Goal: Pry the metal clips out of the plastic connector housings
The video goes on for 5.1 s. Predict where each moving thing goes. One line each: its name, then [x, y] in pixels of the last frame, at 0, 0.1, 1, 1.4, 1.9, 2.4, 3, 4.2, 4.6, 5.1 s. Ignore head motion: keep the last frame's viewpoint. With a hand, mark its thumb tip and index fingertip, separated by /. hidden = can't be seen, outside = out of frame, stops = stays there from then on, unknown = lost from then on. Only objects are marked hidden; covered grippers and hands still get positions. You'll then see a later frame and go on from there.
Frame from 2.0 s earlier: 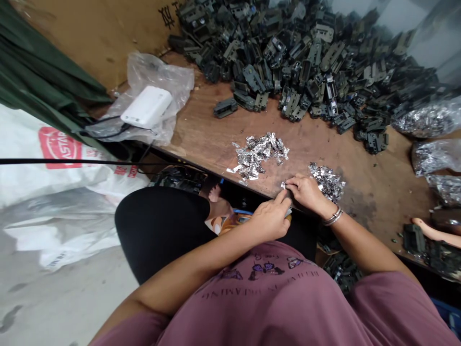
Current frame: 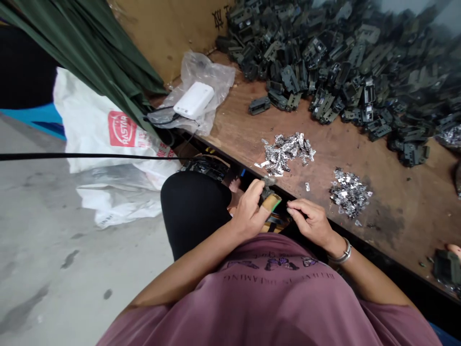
dark plastic connector housing: [267, 195] [262, 208] hidden hidden hidden hidden hidden hidden hidden hidden
dark plastic connector housing: [259, 106] [259, 106] [259, 106] [258, 109] [274, 187] [284, 192] [287, 193] [286, 201] stops
left hand: [272, 195]/[271, 199] [262, 189]/[269, 195] unknown
right hand: [291, 210]/[284, 208] [291, 211]/[284, 210] [271, 128]/[266, 120] [266, 107]/[261, 108] [313, 178]/[303, 172] [335, 171]/[334, 174] [318, 186]/[317, 190] [305, 206]/[299, 205] [303, 211]/[295, 208] [301, 209]/[295, 201]

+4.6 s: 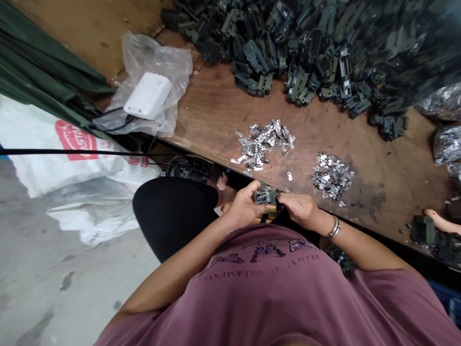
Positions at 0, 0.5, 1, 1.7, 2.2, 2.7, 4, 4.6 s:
dark plastic connector housing: [267, 196] [267, 199] [267, 199] [260, 199] [259, 206] [260, 204] [261, 203] [240, 212]
small silver metal clip: [290, 176] [290, 176] [290, 176] [290, 176] [290, 176] [282, 182] hidden hidden
left hand: [275, 207]/[267, 196] [276, 210]/[267, 199] [275, 212]/[268, 201] [268, 209]/[262, 195] [267, 202]/[271, 190] [270, 197]/[268, 189] [274, 214]/[264, 204] [244, 190]/[250, 196]
right hand: [285, 204]/[275, 202] [283, 202]/[275, 195] [283, 205]/[274, 201] [276, 197]/[270, 189] [282, 193]/[275, 186] [282, 186]/[286, 192] [270, 204]/[261, 200] [285, 189]/[282, 186]

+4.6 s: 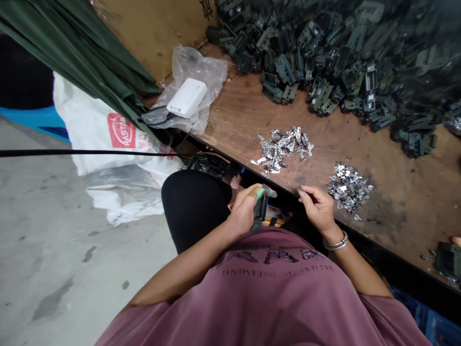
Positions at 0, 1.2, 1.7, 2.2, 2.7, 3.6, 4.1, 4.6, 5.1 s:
dark plastic connector housing: hidden [317, 89] [296, 165] [287, 193] [289, 193] [283, 201] [278, 203] [263, 203] [272, 204]
left hand: [264, 189]/[268, 196] [266, 187]/[265, 189] [279, 178]/[288, 190] [299, 200]/[291, 195] [302, 206]/[291, 192] [296, 212]/[288, 195] [278, 208]/[283, 196] [271, 196]/[270, 192] [282, 198]/[280, 192]
right hand: [300, 194]/[298, 190] [312, 101]/[326, 79] [297, 173]/[289, 165] [338, 176]/[335, 178] [311, 195]/[308, 199] [302, 199]/[298, 194] [289, 199]/[285, 188] [289, 169]/[289, 170] [308, 178]/[307, 178]

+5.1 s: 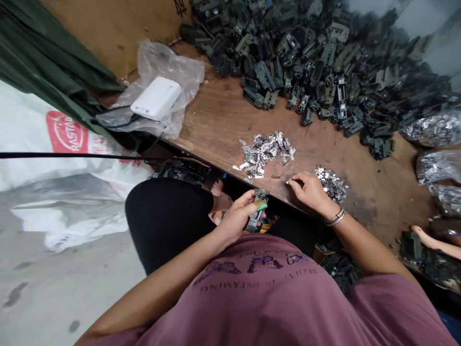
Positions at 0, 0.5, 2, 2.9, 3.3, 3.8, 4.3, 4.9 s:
dark plastic connector housing: [256, 210] [264, 207] [242, 211] hidden hidden hidden hidden hidden
dark plastic connector housing: [307, 117] [307, 117] [307, 117] [308, 117] [286, 170] [273, 206] [268, 206] [265, 199]
left hand: [267, 204]/[264, 198] [271, 210]/[271, 196] [243, 191]/[249, 192] [258, 196]/[254, 198] [267, 199]/[273, 198] [282, 210]/[274, 204] [277, 210]/[270, 201] [276, 206]/[265, 195]
right hand: [291, 182]/[290, 183] [273, 199]/[274, 199] [275, 210]/[268, 210] [305, 122]/[311, 117] [299, 169]/[292, 170] [312, 186]/[314, 185] [301, 185]/[299, 182] [295, 186]/[295, 182]

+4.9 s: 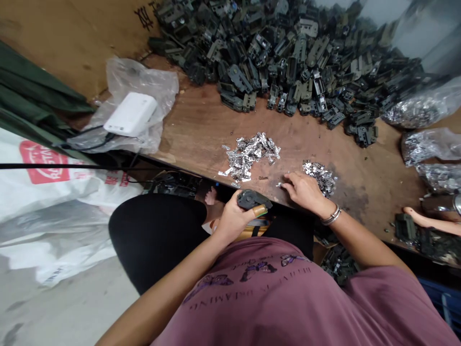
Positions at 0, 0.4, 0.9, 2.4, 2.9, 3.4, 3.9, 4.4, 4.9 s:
dark plastic connector housing: [254, 201] [257, 199] [251, 212] [244, 215] [230, 220] [230, 222] [235, 223] [236, 220] [212, 225]
left hand: [265, 207]/[254, 197] [268, 207]/[254, 199] [267, 218]/[263, 203] [261, 224]/[254, 204] [251, 208]/[252, 198] [250, 206]/[249, 198] [255, 213]/[252, 200] [255, 221]/[247, 214] [246, 209]/[241, 219]
right hand: [284, 184]/[284, 180] [278, 192]/[277, 195] [278, 208]/[273, 211] [268, 205]/[264, 197] [268, 180]/[265, 179] [267, 186]/[270, 185] [257, 204]/[254, 202] [257, 213]/[246, 212] [264, 214]/[257, 213]

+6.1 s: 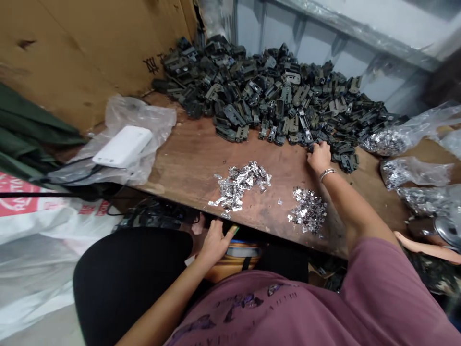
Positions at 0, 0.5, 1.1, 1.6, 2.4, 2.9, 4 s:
dark plastic connector housing: [313, 147] [263, 208] [243, 235] [248, 242] [247, 248] [247, 248] [241, 252]
left hand: [234, 227]/[230, 219] [249, 230]/[255, 237] [257, 241]/[243, 233] [258, 252]/[251, 237] [256, 259]/[252, 245] [257, 262]/[246, 251] [250, 264]/[244, 250]
right hand: [310, 154]/[313, 147] [277, 222]/[271, 219] [275, 208]/[274, 209] [267, 240]/[263, 242] [266, 254]/[255, 253] [266, 255]/[255, 257] [261, 253]/[250, 246]

